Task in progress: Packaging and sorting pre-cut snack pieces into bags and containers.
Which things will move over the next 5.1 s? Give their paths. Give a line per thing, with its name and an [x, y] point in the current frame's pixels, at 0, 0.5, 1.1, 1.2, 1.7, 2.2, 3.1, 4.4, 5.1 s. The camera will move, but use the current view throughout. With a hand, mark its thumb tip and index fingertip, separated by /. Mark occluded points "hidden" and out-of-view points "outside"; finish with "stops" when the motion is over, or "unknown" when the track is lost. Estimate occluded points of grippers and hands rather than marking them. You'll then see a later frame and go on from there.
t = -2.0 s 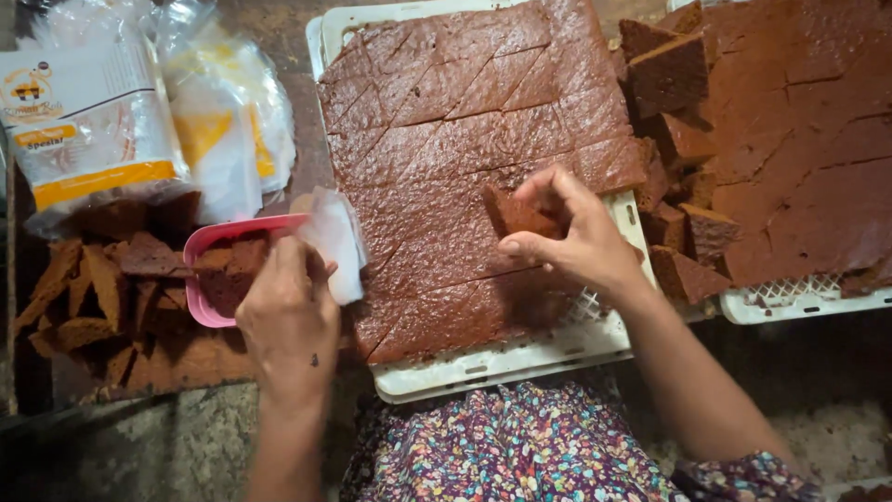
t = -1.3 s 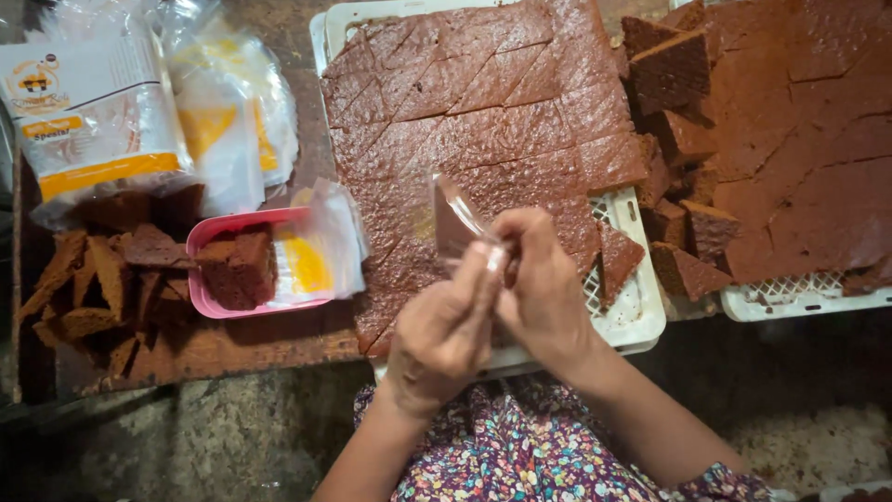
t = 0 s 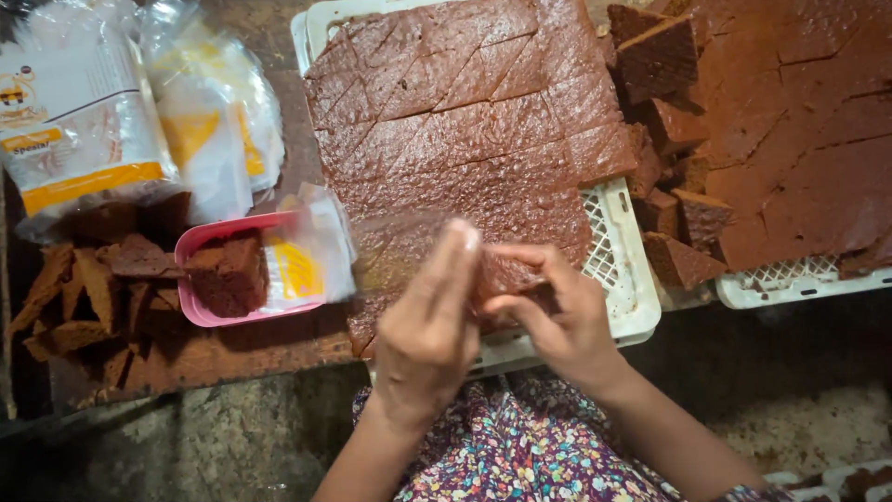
brown cake wedge: [564, 223] [564, 223] [559, 216] [563, 202] [475, 158] [475, 158] [475, 158] hidden hidden
brown cake wedge: hidden hidden hidden hidden [588, 197] [543, 230] [455, 229] hidden hidden
brown cake wedge: [612, 156] [612, 156] [612, 156] [612, 156] [612, 156] [612, 156] [612, 156] [612, 156] [551, 281]
small clear plastic bag: hidden hidden [305, 254] [295, 250] [286, 244] [329, 246] [459, 215] hidden hidden
small clear plastic bag: hidden hidden hidden hidden hidden hidden hidden [310, 252] [381, 235]
left hand: [474, 280]/[463, 239] [355, 243]/[309, 203] [320, 281]/[314, 246] [305, 275]/[299, 250] [312, 244]/[295, 250] [344, 254]/[344, 244] [497, 294]/[523, 251] [309, 281]/[286, 227] [382, 246]/[366, 216]
right hand: [496, 300]/[498, 258] [626, 129]/[674, 63] [572, 236]/[578, 193] [568, 227]/[596, 184] [625, 204]/[615, 171] [548, 258]/[565, 218] [466, 264]/[459, 236] unknown

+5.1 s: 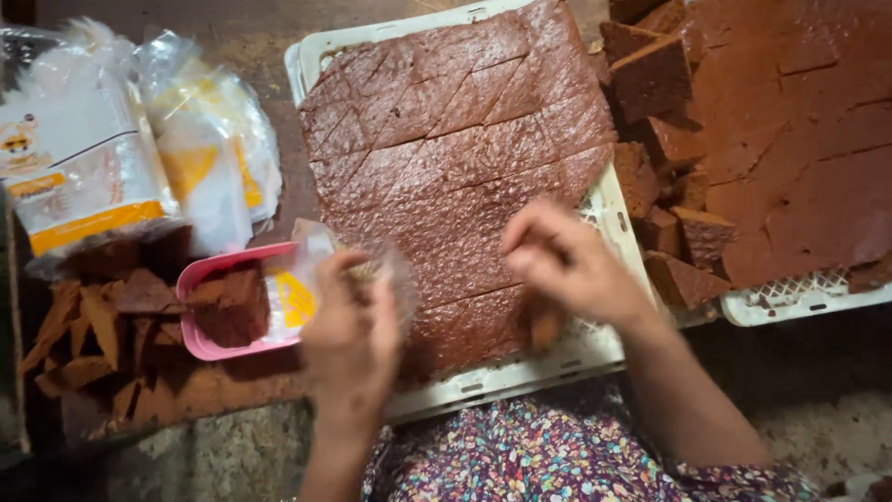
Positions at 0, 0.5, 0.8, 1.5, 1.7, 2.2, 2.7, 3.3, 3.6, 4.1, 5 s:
brown cake wedge: [544, 321] [517, 300] [505, 299] hidden hidden hidden hidden hidden hidden hidden hidden
brown cake wedge: [585, 167] [585, 167] [585, 167] [585, 167] [588, 168] [503, 256] [558, 96] hidden hidden hidden hidden
brown cake wedge: hidden hidden [545, 199] [545, 199] [545, 199] [545, 199] [545, 199] [487, 242] [500, 235] [467, 247] hidden
brown cake wedge: hidden hidden hidden hidden hidden hidden hidden hidden [481, 286] [492, 284] [513, 282]
small clear plastic bag: [374, 276] [416, 263] [393, 232] hidden hidden hidden hidden hidden hidden hidden hidden
small clear plastic bag: hidden hidden hidden hidden [316, 271] [346, 248] [538, 92] hidden hidden hidden hidden
small clear plastic bag: hidden hidden hidden hidden hidden hidden hidden [316, 279] [305, 278] [466, 253] hidden
left hand: [375, 286]/[357, 259] [414, 269]/[422, 261] [420, 290]/[418, 232] [333, 313]/[297, 246] [317, 293]/[299, 299] [376, 299]/[372, 244] [444, 298]/[421, 266] [324, 285]/[299, 281] [312, 307]/[314, 278] [496, 335]/[516, 295] [321, 305]/[295, 302]
right hand: [520, 258]/[507, 240] [515, 234]/[503, 247] [527, 314]/[507, 263] [598, 136]/[632, 170] [567, 169]/[608, 154] [524, 294]/[499, 227] [569, 112]/[578, 115] [490, 262]/[484, 214] [526, 267]/[516, 208] [485, 275]/[492, 221] [492, 289]/[513, 263]

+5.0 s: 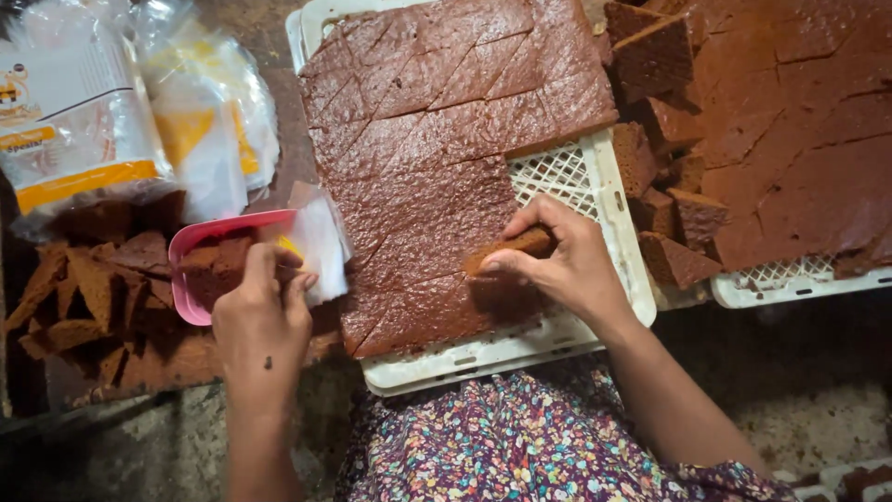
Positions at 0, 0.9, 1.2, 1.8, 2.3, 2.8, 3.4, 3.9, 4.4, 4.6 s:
small brown cake wedge: [554, 272] [554, 272] [554, 272] [569, 250] [500, 274] [465, 259] [465, 248] [471, 243] hidden hidden
brown cake wedge: [509, 251] [473, 238] hidden hidden hidden hidden hidden hidden hidden hidden
brown cake wedge: [591, 106] [591, 106] [591, 106] [591, 106] [591, 106] [591, 106] [591, 106] [591, 106] [577, 113] [582, 128]
small clear plastic bag: [300, 251] [470, 231] hidden hidden hidden hidden hidden hidden hidden hidden
small clear plastic bag: hidden hidden hidden [314, 242] [339, 225] [395, 217] [424, 229] [474, 239] hidden hidden
left hand: [315, 275]/[289, 271] [501, 321]/[511, 273] [345, 252]/[314, 203] [314, 262]/[296, 252] [397, 263]/[394, 210] [407, 277]/[409, 209] [465, 283]/[483, 227] [490, 322]/[514, 265] [310, 259]/[297, 238] [314, 260]/[299, 252]
right hand: [488, 258]/[509, 233] [483, 264]/[504, 238] [603, 162]/[587, 93] [571, 270]/[581, 231] [528, 300]/[506, 234] [471, 279]/[507, 254] [473, 263]/[490, 239] [491, 269]/[456, 259] [567, 116]/[601, 115] [581, 138]/[590, 120]

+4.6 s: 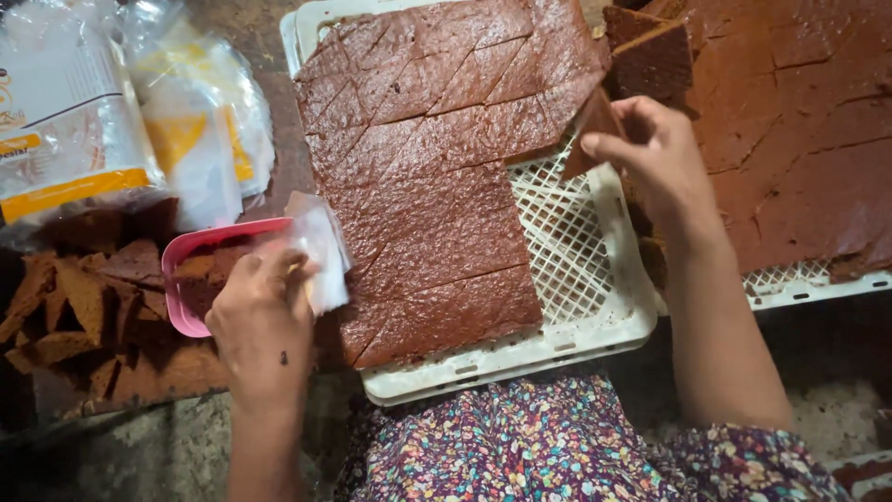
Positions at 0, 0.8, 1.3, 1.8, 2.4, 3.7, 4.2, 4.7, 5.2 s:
brown cake wedge: [592, 135] [474, 229] hidden hidden hidden hidden hidden hidden hidden
brown cake wedge: [569, 100] [569, 100] [575, 94] [510, 246] hidden hidden hidden hidden hidden
brown cake wedge: hidden hidden hidden hidden hidden [510, 252] [492, 282] hidden hidden
brown cake wedge: hidden hidden hidden hidden hidden [513, 97] [513, 97] [513, 97] [509, 162]
small clear plastic bag: [307, 251] [473, 229] hidden hidden hidden hidden hidden hidden hidden
small clear plastic bag: hidden hidden [303, 251] [358, 204] hidden hidden hidden hidden hidden
left hand: [317, 268]/[302, 260] [497, 310]/[526, 272] [301, 289]/[306, 240] [405, 262]/[400, 211] [373, 290]/[380, 216] [445, 267]/[439, 254] [460, 282]/[462, 237] [363, 265]/[304, 209] [313, 289]/[321, 250]
right hand: [590, 145]/[599, 126] [474, 251]/[492, 208] [551, 97]/[589, 85] [525, 276]/[487, 218] [573, 0]/[580, 18] [518, 294]/[520, 247] [495, 310]/[500, 263] [534, 36]/[555, 17] [528, 158]/[526, 119]

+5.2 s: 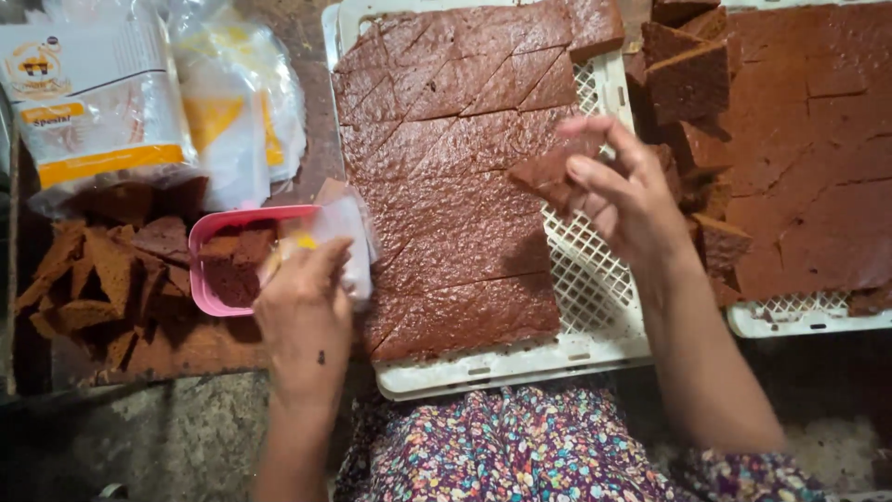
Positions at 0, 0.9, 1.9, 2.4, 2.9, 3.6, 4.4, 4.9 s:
brown cake wedge: hidden hidden [546, 154] [532, 273] [494, 234] hidden hidden hidden
brown cake wedge: hidden hidden [466, 149] [466, 149] [466, 149] [477, 186] [475, 215] hidden
small clear plastic bag: hidden hidden [375, 214] [393, 196] [503, 237] hidden hidden hidden
small clear plastic bag: hidden hidden hidden hidden hidden [323, 244] [452, 207] hidden
left hand: [341, 281]/[353, 242] [389, 254]/[325, 192] [415, 264]/[419, 206] [437, 257]/[450, 185] [524, 318]/[559, 268] [348, 266]/[356, 250] [484, 284]/[500, 243] [349, 268]/[328, 204]
right hand: [571, 168]/[571, 129] outside [595, 128]/[565, 112] [545, 272]/[536, 235] [527, 228]/[516, 179] [477, 213]/[488, 181] [483, 247]/[500, 222] [522, 6]/outside

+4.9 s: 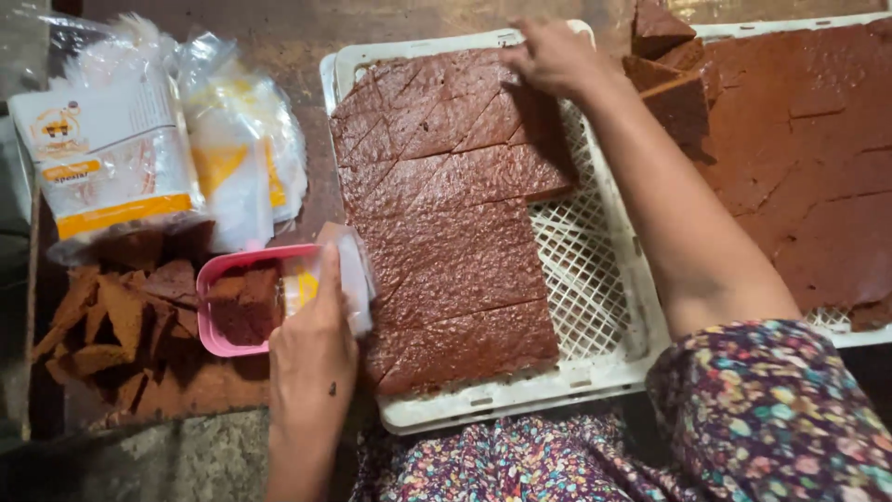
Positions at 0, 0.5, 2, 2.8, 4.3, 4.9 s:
brown cake wedge: hidden [519, 153] [532, 202] hidden hidden hidden
brown cake wedge: hidden [541, 102] [541, 102] [512, 304] hidden hidden
brown cake wedge: hidden hidden hidden hidden [506, 278] [477, 269]
small clear plastic bag: hidden [325, 274] [528, 197] hidden hidden hidden
small clear plastic bag: hidden hidden hidden hidden [328, 287] [489, 279]
left hand: [347, 306]/[326, 247] [338, 300]/[335, 291] [391, 301]/[387, 260] [386, 312]/[384, 258] [326, 324]/[339, 285] [541, 366]/[562, 336]
right hand: [504, 55]/[512, 17] [525, 165]/[535, 143] [555, 177]/[540, 204] [519, 330]/[481, 281] [524, 272]/[526, 249] [500, 271]/[503, 254]

